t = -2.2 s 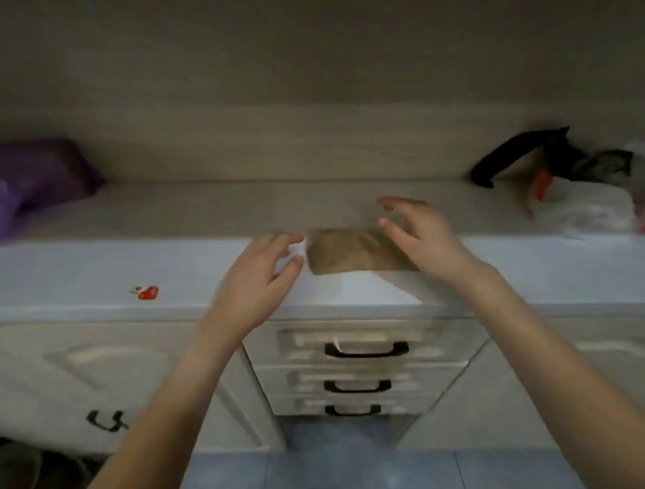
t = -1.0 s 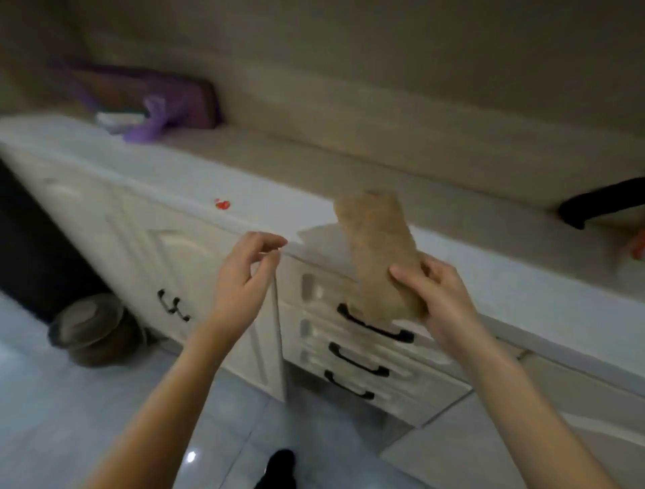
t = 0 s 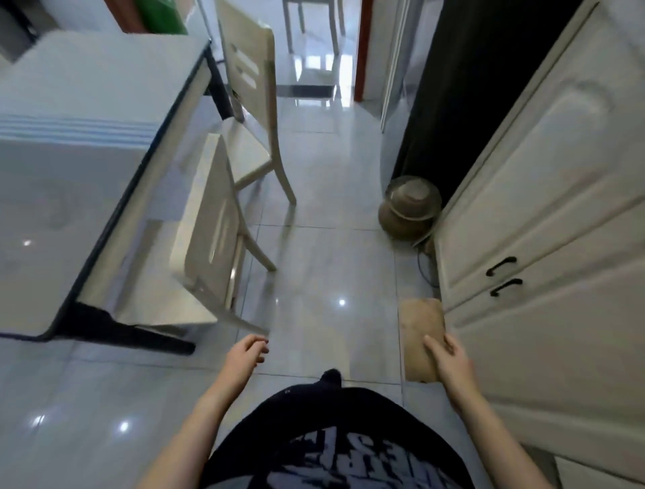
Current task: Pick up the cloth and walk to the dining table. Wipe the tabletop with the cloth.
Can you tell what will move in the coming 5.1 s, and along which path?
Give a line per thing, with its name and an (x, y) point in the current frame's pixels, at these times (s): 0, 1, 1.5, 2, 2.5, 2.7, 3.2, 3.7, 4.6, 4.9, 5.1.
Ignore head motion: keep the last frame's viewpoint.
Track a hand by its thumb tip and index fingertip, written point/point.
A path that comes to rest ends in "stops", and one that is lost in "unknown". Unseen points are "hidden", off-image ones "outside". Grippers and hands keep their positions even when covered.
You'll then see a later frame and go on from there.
brown cloth: (421, 339) (394, 125) (383, 71) (352, 17) outside outside outside outside outside (101, 49) (100, 44)
left hand: (266, 344)/(270, 347) (282, 159)/(289, 156) (301, 73)/(305, 76) (287, 52)/(292, 50) (273, 37)/(277, 38) (262, 13)/(266, 12) outside outside (124, 21)/(120, 35) (132, 46)/(129, 59) (135, 50)/(131, 61)
right hand: (425, 339)/(434, 334) (392, 112)/(397, 123) (383, 62)/(386, 68) (351, 8)/(352, 15) outside outside outside outside outside (107, 39)/(98, 41) (108, 38)/(89, 40)

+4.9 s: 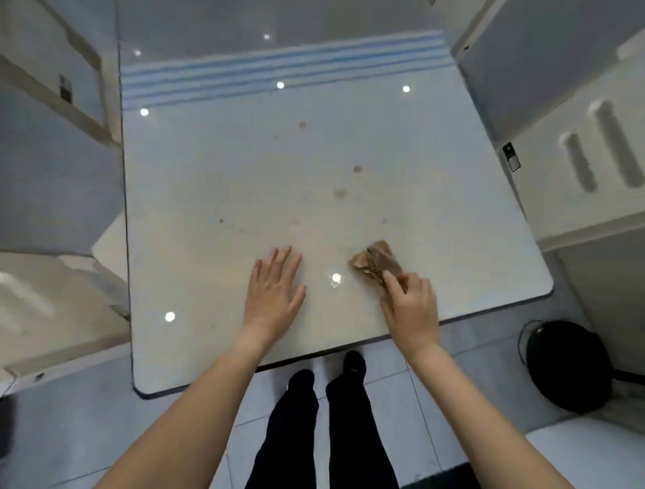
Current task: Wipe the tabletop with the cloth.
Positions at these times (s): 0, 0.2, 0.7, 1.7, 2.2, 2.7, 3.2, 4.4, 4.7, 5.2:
brown cloth: (378, 266) (376, 267) (361, 180) (451, 215) (385, 259) (418, 226) (421, 173) (440, 125) (354, 180) (318, 153)
right hand: (389, 300)/(391, 276) (376, 294)/(391, 256) (361, 197)/(362, 175) (452, 232)/(450, 213) (395, 277)/(386, 256) (421, 249)/(419, 224) (417, 192)/(422, 173) (427, 138)/(440, 125) (369, 197)/(357, 178) (326, 171)/(320, 152)

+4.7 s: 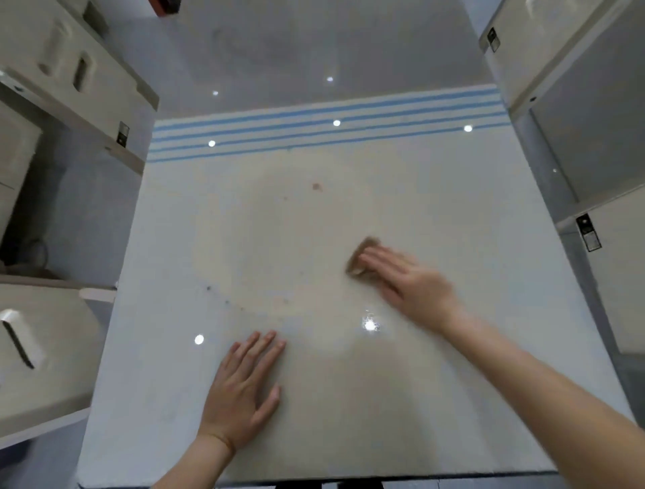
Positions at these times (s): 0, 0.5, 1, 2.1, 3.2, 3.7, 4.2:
brown cloth: (363, 258) (325, 223) (476, 159) (262, 186) (289, 219) (322, 150) (373, 162)
right hand: (379, 281)/(366, 256) (331, 244)/(328, 220) (455, 175)/(475, 154) (274, 202)/(261, 182) (300, 241)/(292, 218) (318, 166)/(318, 145) (374, 180)/(375, 158)

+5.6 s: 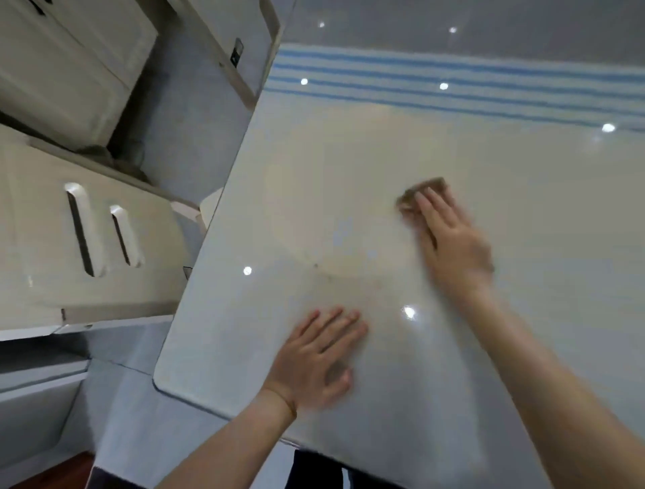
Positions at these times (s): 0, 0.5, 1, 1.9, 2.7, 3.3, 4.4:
brown cloth: (419, 196) (449, 200) (557, 250) (431, 327) (401, 238) (337, 273) (335, 337)
left hand: (348, 369)/(361, 322) (347, 365)/(360, 323) (348, 365)/(360, 324) (240, 262)/(248, 230) stops
right hand: (420, 225)/(419, 196) (446, 230)/(449, 199) (542, 277)/(556, 247) (422, 353)/(437, 320) (393, 258)/(407, 230) (333, 297)/(339, 267) (335, 368)/(339, 331)

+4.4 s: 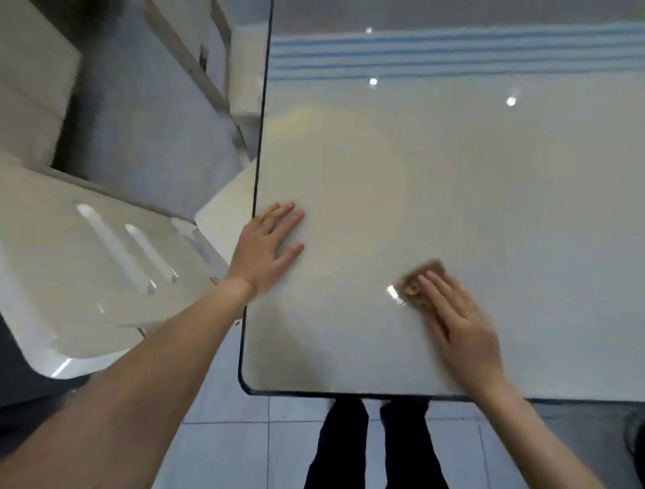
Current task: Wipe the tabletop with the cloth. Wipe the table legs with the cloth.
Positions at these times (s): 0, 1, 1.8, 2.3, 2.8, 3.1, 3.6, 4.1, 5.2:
brown cloth: (419, 282) (377, 146) (447, 400) outside (356, 432) (330, 393) (310, 389) (292, 372) (303, 370)
left hand: (299, 239)/(299, 209) (296, 236)/(299, 207) (303, 347)/(310, 332) (316, 478)/(314, 455) (294, 369)/(278, 345) (297, 356)/(282, 332) (275, 360)/(288, 336) (278, 347)/(286, 330) (274, 347)/(286, 328)
right hand: (428, 309)/(422, 276) (375, 167)/(376, 142) (459, 375)/(447, 351) outside/(481, 467) (364, 420)/(352, 405) (333, 387)/(331, 371) (313, 388)/(313, 390) (294, 370)/(295, 377) (304, 362)/(304, 371)

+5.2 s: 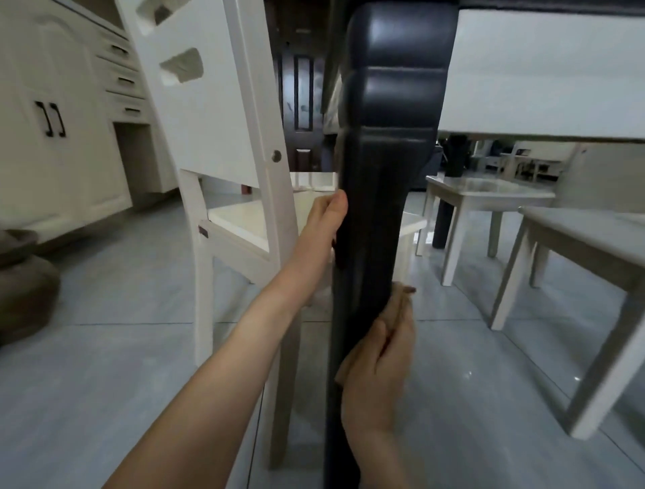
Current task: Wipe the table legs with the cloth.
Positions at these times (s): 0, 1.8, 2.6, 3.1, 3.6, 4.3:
brown cloth: (386, 321) (390, 263) (402, 409) outside hidden hidden
left hand: (340, 189)/(353, 191) (352, 217)/(357, 208) (349, 219)/(354, 205) (346, 227)/(338, 210) unknown
right hand: (383, 313)/(397, 284) (384, 255)/(425, 217) unknown

